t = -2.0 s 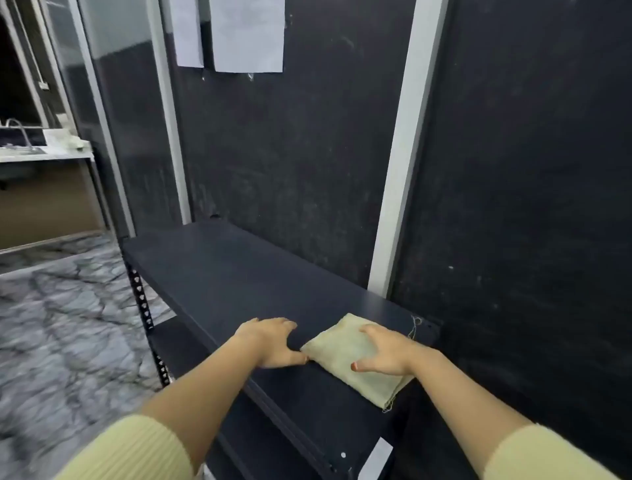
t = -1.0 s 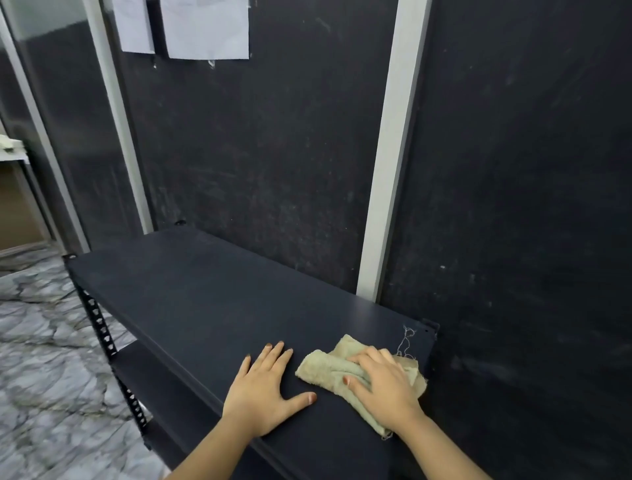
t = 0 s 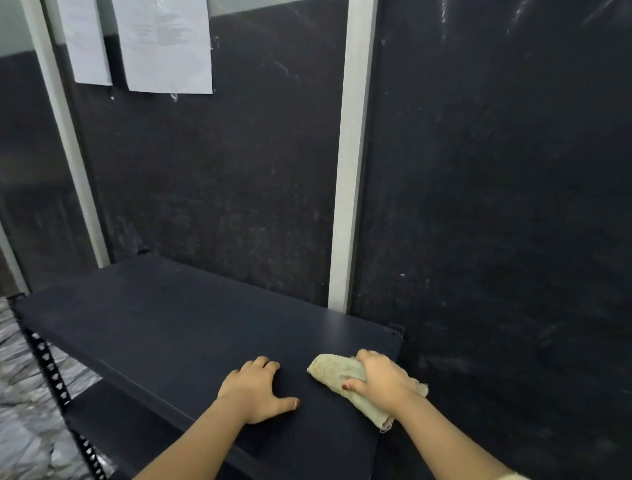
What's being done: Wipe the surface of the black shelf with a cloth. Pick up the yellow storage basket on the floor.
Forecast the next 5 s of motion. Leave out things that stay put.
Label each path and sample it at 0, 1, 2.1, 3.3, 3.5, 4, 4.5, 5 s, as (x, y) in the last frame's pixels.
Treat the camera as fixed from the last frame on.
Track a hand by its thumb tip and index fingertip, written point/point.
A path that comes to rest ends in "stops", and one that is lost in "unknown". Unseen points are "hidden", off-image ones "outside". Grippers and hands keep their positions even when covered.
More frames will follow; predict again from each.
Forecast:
pale green cloth: (354, 384) outside outside outside outside outside outside outside
left hand: (300, 398)/(280, 359) (478, 445)/(461, 380) outside outside outside outside outside outside
right hand: (342, 376)/(353, 357) (572, 465)/(600, 468) outside outside outside outside outside outside

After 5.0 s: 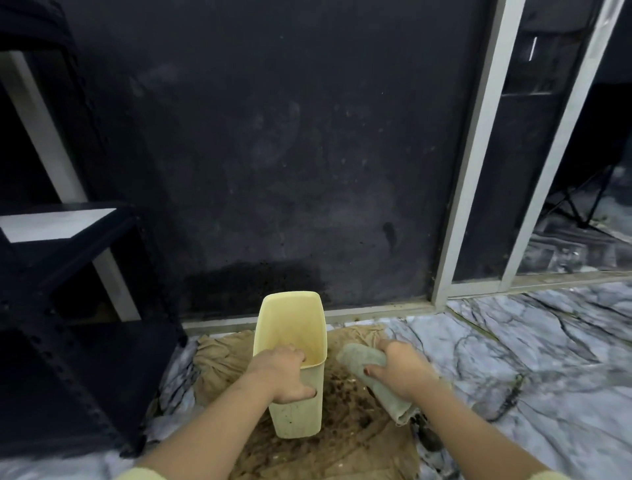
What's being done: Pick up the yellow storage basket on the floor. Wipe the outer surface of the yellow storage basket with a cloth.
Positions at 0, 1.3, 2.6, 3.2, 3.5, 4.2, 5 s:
pale green cloth: (375, 380) (300, 358) (316, 392) (269, 371) (291, 376) (269, 364) (291, 393)
yellow plastic storage basket: (292, 362) (272, 364) (260, 380) (263, 375) (262, 377) (267, 383) (261, 386)
left hand: (318, 387)/(305, 353) (285, 334)/(284, 336) (250, 374)/(252, 373) (254, 365)/(260, 355) (248, 350)/(241, 355) (253, 358)/(244, 371) (241, 361)/(237, 373)
right hand: (364, 362)/(374, 350) (295, 345)/(298, 344) (317, 382)/(321, 393) (266, 361)/(272, 370) (291, 369)/(295, 378) (265, 357)/(273, 363) (287, 390)/(289, 388)

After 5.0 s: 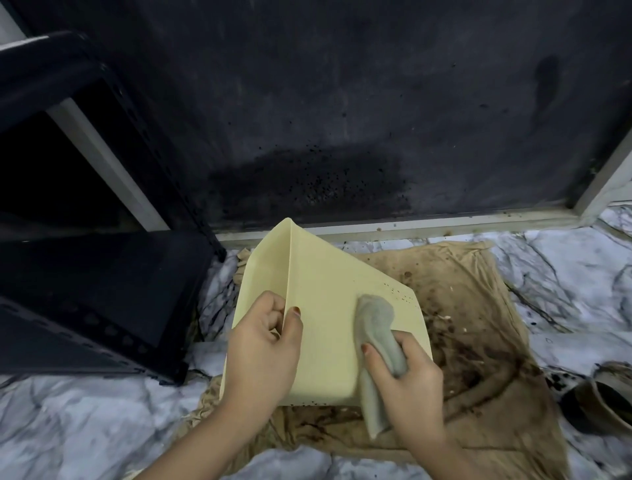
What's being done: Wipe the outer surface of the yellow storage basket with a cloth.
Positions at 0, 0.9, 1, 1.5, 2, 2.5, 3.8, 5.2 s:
pale green cloth: (376, 356) (416, 355) (412, 358) (339, 315) (427, 325) (342, 335) (350, 336) (373, 273)
yellow plastic storage basket: (321, 323) (325, 328) (326, 325) (333, 324) (332, 330) (334, 332) (326, 332) (327, 339)
left hand: (291, 305)/(285, 330) (279, 308)/(284, 298) (274, 301)/(274, 301) (302, 291)/(295, 311) (295, 302)/(286, 320) (307, 307)/(295, 326) (290, 270)/(295, 286) (319, 303)/(310, 318)
right hand: (368, 349)/(373, 348) (414, 347)/(415, 354) (408, 353)/(411, 359) (333, 304)/(335, 306) (426, 305)/(430, 322) (336, 325)/(338, 326) (343, 328)/(344, 324) (372, 254)/(374, 267)

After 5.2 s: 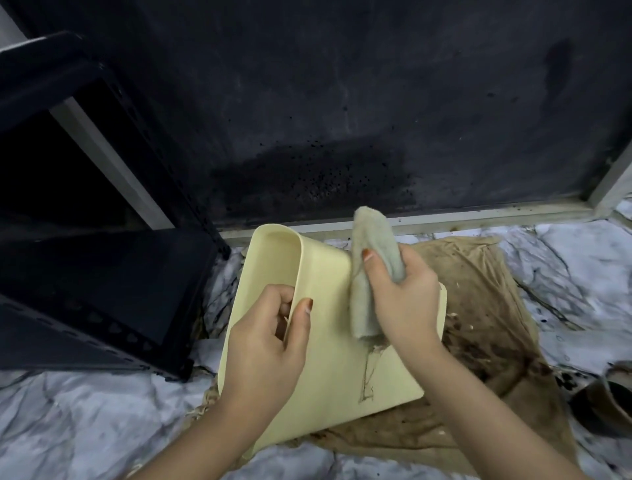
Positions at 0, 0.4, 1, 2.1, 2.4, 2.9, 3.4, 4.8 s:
pale green cloth: (371, 271) (451, 310) (420, 330) (425, 337) (354, 310) (401, 328) (345, 320) (396, 294)
yellow plastic storage basket: (321, 338) (329, 335) (320, 339) (324, 318) (326, 320) (314, 324) (334, 317) (351, 318)
left hand: (313, 302)/(304, 318) (318, 305)/(312, 316) (270, 266)/(275, 296) (304, 296)/(283, 316) (314, 306)/(291, 321) (272, 294)/(264, 314) (297, 290)/(292, 306) (327, 317)/(303, 328)
right hand: (370, 252)/(372, 265) (445, 276)/(443, 290) (415, 310)/(420, 324) (420, 316)/(427, 333) (347, 284)/(350, 293) (400, 308)/(405, 321) (339, 300)/(341, 308) (394, 274)/(395, 283)

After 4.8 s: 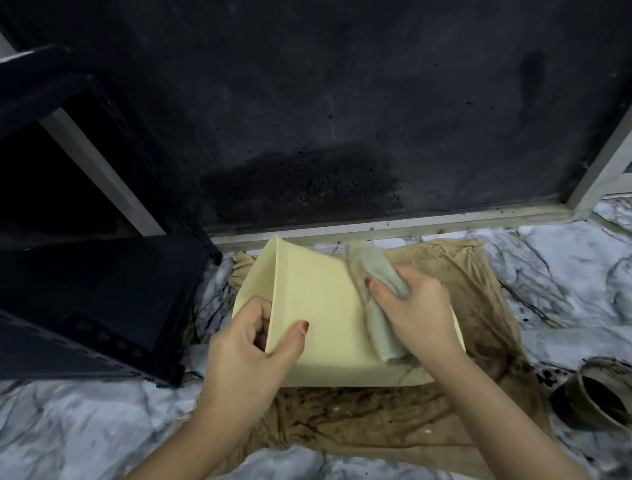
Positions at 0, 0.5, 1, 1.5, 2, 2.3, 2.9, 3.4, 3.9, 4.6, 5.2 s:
pale green cloth: (377, 297) (428, 331) (358, 343) (379, 303) (399, 353) (322, 308) (443, 342) (428, 368) (332, 305) (421, 345) (366, 338)
yellow plastic storage basket: (331, 321) (325, 323) (335, 314) (325, 311) (326, 312) (333, 319) (326, 323) (317, 345) (322, 337) (319, 342) (295, 342)
left hand: (308, 320)/(285, 331) (276, 287)/(254, 315) (289, 286)/(274, 303) (293, 283)/(275, 299) (281, 281)/(266, 302) (295, 295)/(278, 312) (292, 302)/(289, 280) (272, 275)/(269, 277) (309, 290)/(297, 285) (303, 304)/(285, 289) (259, 281)/(257, 290)
right hand: (375, 278)/(376, 286) (426, 318)/(428, 326) (354, 331)/(351, 324) (378, 289)/(376, 295) (394, 339)/(395, 342) (320, 296)/(319, 297) (442, 327)/(443, 344) (423, 359)/(428, 352) (325, 288)/(324, 291) (419, 325)/(419, 338) (365, 324)/(364, 322)

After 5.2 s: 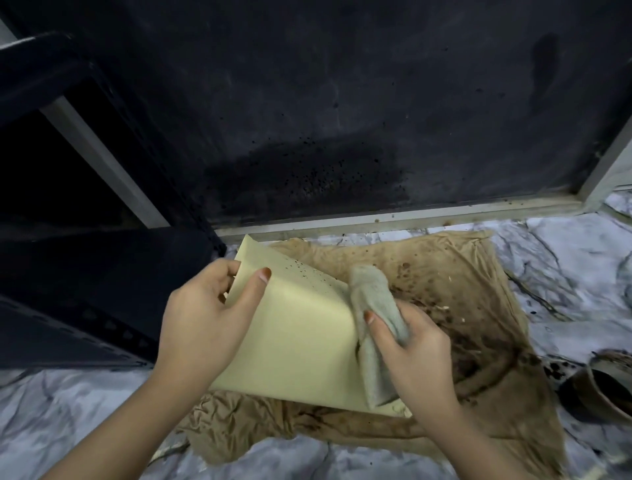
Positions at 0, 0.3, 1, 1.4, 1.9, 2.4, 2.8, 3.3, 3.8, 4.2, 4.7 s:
pale green cloth: (373, 329) (400, 344) (329, 322) (419, 362) (332, 350) (393, 351) (395, 361) (334, 326) (416, 352) (337, 340) (396, 320)
yellow plastic storage basket: (302, 332) (303, 335) (329, 322) (326, 327) (324, 328) (322, 335) (326, 333) (334, 319) (326, 325) stops
left hand: (266, 269)/(263, 279) (263, 267)/(260, 279) (302, 310)/(298, 316) (301, 327)/(292, 329) (313, 341)/(301, 348) (300, 346)/(277, 356) (289, 297)/(260, 319) (298, 294)/(275, 322) (288, 294)/(263, 324) (290, 293)/(267, 325) (286, 299)/(261, 331)
right hand: (371, 314)/(371, 312) (396, 331)/(399, 339) (323, 303)/(324, 310) (419, 344)/(428, 367) (327, 337)/(324, 335) (394, 339)/(403, 360) (396, 355)/(399, 366) (332, 316)/(328, 312) (417, 340)/(419, 355) (334, 330)/(333, 338) (396, 301)/(400, 314)

